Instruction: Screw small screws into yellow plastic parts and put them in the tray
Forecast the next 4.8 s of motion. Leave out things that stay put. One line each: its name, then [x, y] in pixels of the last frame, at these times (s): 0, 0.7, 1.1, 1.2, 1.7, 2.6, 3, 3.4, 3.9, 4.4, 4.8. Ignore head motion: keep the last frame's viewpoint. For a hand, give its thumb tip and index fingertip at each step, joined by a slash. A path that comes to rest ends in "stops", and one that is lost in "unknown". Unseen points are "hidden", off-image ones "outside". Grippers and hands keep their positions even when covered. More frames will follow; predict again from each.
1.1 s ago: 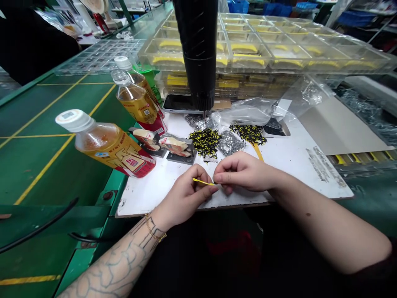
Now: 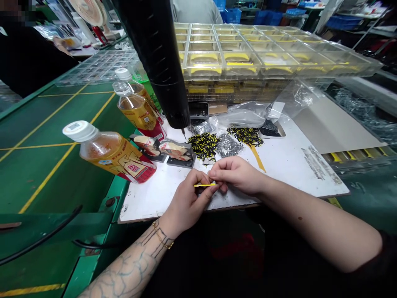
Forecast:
yellow plastic part: [204, 185] [188, 179] [209, 180] [212, 180] [203, 179] [208, 188] [205, 186] [201, 187] [201, 183] [203, 177] [200, 177]
small dark clip piece: hidden hidden hidden hidden [208, 163] [207, 179] [205, 179] [204, 180] [205, 177] stops
left hand: [214, 187]/[208, 188] [191, 168]/[196, 170] [215, 180]/[211, 173] [216, 183]/[216, 179] [214, 179]/[212, 181] [220, 191]/[220, 200] [214, 187]/[217, 197] [213, 192]/[206, 196] [207, 185]/[211, 177] [208, 180]/[212, 170] [203, 180]/[208, 174]
right hand: [208, 174]/[213, 181] [209, 182]/[209, 186] [214, 170]/[213, 175] [213, 174]/[211, 178] [216, 161]/[210, 169] [207, 172]/[212, 189] [208, 172]/[206, 186] [209, 183]/[206, 181] [210, 178]/[208, 183] [213, 177]/[214, 188] [212, 178]/[210, 186]

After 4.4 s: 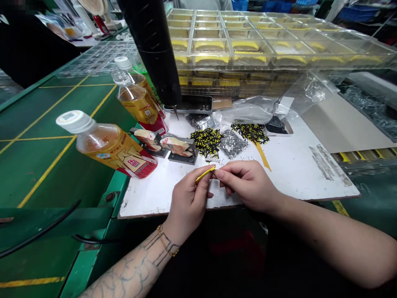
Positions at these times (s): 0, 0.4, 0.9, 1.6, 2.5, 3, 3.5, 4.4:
black electric screwdriver: [155, 50] [155, 50] [155, 50] [155, 50] [155, 50] [155, 50] [199, 67] [252, 87]
small dark clip piece: [214, 172] [211, 173] [215, 176] [218, 180] [218, 178] [218, 177] [215, 178] [213, 172]
left hand: [211, 177]/[216, 167] [206, 177]/[211, 171] [214, 181]/[214, 177] [215, 182]/[218, 181] [216, 183]/[216, 182] [206, 171]/[216, 176] [202, 172]/[209, 172] [215, 178]/[208, 169]
right hand: [216, 174]/[217, 186] [215, 175]/[213, 183] [216, 178]/[218, 189] [220, 182]/[221, 190] [219, 180]/[220, 191] [223, 166]/[223, 172] unknown

